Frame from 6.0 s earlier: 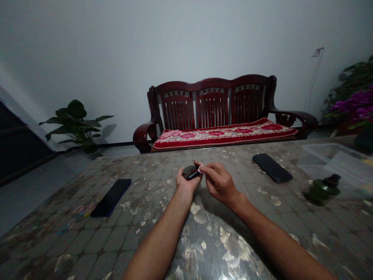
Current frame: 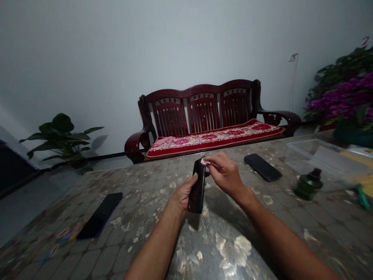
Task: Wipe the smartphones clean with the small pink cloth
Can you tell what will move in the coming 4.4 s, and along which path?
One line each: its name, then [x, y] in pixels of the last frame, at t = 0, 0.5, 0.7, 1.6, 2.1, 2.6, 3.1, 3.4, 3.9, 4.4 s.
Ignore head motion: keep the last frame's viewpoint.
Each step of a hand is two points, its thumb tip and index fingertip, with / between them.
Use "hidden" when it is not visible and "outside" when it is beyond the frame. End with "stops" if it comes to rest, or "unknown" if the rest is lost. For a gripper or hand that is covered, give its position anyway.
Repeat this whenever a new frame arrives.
dark blue smartphone: [198, 186] [206, 196] [207, 202] [213, 205] [205, 207] [207, 207] [205, 200] [203, 198] [201, 195] [201, 194]
small pink cloth: [205, 162] [214, 158] [213, 160] [207, 164] [192, 174] [187, 179] [204, 174] [202, 181] stops
left hand: [200, 172]/[204, 176] [212, 179]/[219, 188] [216, 181]/[219, 191] [219, 203]/[219, 194] [199, 228]/[204, 205] [199, 228]/[206, 213] [205, 223]/[208, 213] [204, 220]/[206, 211] [203, 216]/[204, 206] [200, 214]/[202, 203]
right hand: [209, 164]/[203, 162] [215, 159]/[211, 155] [213, 160]/[210, 158] [209, 166]/[204, 163] [191, 175]/[188, 174] [185, 181]/[184, 180] [202, 175]/[200, 174] [203, 181]/[200, 182] stops

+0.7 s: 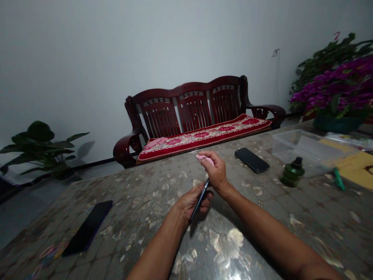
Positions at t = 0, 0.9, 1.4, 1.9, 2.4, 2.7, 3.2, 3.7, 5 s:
dark blue smartphone: [199, 200] [205, 203] [198, 205] [201, 205] [198, 198] [196, 196] [194, 194] stops
small pink cloth: [202, 158] [198, 163] [184, 174] [180, 180] [196, 172] [194, 179] [193, 182] [193, 179] [192, 177]
left hand: [206, 179]/[211, 188] [210, 200]/[210, 191] [193, 227]/[197, 203] [194, 227]/[200, 211] [199, 221]/[202, 211] [198, 218]/[199, 209] [197, 215]/[197, 204] [194, 213]/[195, 201] [192, 214]/[193, 202]
right hand: [201, 158]/[199, 156] [200, 164]/[195, 161] [183, 175]/[181, 174] [178, 182]/[177, 180] [194, 174]/[192, 173] [196, 180]/[193, 181] [195, 182]/[191, 183] [196, 181]/[192, 181] [196, 179]/[191, 180]

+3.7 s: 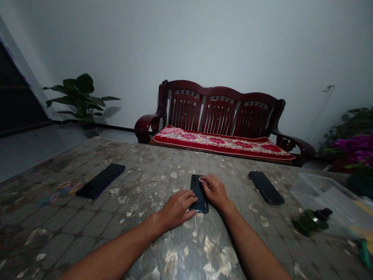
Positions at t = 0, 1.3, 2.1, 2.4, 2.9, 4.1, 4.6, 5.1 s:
small pink cloth: [202, 180] [202, 178] [203, 179] [202, 180] [202, 182] [195, 188] [193, 191] [195, 195]
left hand: [194, 212]/[199, 202] [191, 213]/[196, 201] [187, 200]/[194, 174] [188, 200]/[201, 178] [189, 200]/[199, 179] [191, 182]/[198, 180] stops
right hand: [204, 182]/[200, 181] [205, 181]/[199, 180] [206, 183]/[200, 181] [206, 183]/[200, 181] [208, 185]/[200, 183] [199, 190]/[192, 188] [199, 193]/[191, 192] [202, 196]/[194, 197]

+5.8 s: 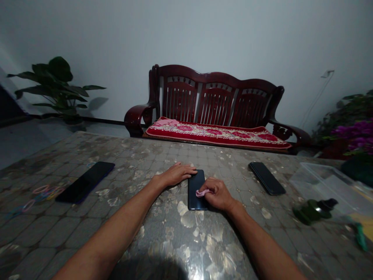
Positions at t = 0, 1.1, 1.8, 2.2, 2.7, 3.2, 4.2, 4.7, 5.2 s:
small pink cloth: [201, 193] [210, 182] [212, 177] [213, 173] [210, 173] [204, 177] [202, 177] [205, 177] [210, 176]
left hand: [190, 177]/[197, 174] [188, 178]/[193, 172] [185, 193]/[200, 175] [189, 192]/[193, 173] [189, 203]/[188, 184] [184, 208]/[191, 191] [186, 209]/[189, 193] stops
right hand: [207, 192]/[199, 193] [211, 183]/[207, 182] [211, 177]/[210, 177] [212, 174]/[210, 172] [213, 176]/[207, 172] [207, 181]/[201, 179] [207, 181]/[200, 179] [209, 180]/[202, 178] [215, 181]/[207, 177]

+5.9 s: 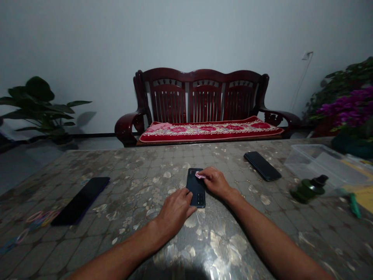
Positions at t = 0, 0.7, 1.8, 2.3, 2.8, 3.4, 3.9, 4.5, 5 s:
dark blue smartphone: [196, 187] [197, 188] [197, 188] [197, 188] [195, 186] [195, 184] [191, 181] [187, 182] [187, 182]
left hand: [193, 209]/[192, 200] [195, 211]/[197, 200] [196, 211]/[195, 202] [196, 208]/[196, 202] [190, 204]/[193, 203] [196, 203]/[194, 189] [174, 192]/[183, 187] [170, 196]/[179, 189] [171, 192]/[178, 188]

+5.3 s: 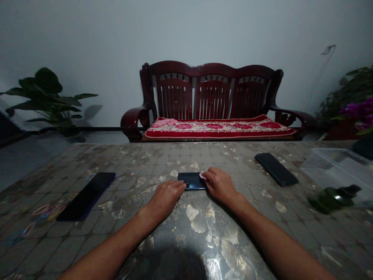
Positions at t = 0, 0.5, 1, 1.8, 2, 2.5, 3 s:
small pink cloth: [203, 175] [206, 173] [208, 173] [199, 175] [201, 174] [196, 175] [188, 173]
right hand: [204, 178]/[202, 178] [210, 175]/[206, 175] [213, 174]/[207, 175] [205, 176]/[200, 178] [207, 175]/[202, 177] [203, 176]/[196, 178] [193, 173]/[188, 175]

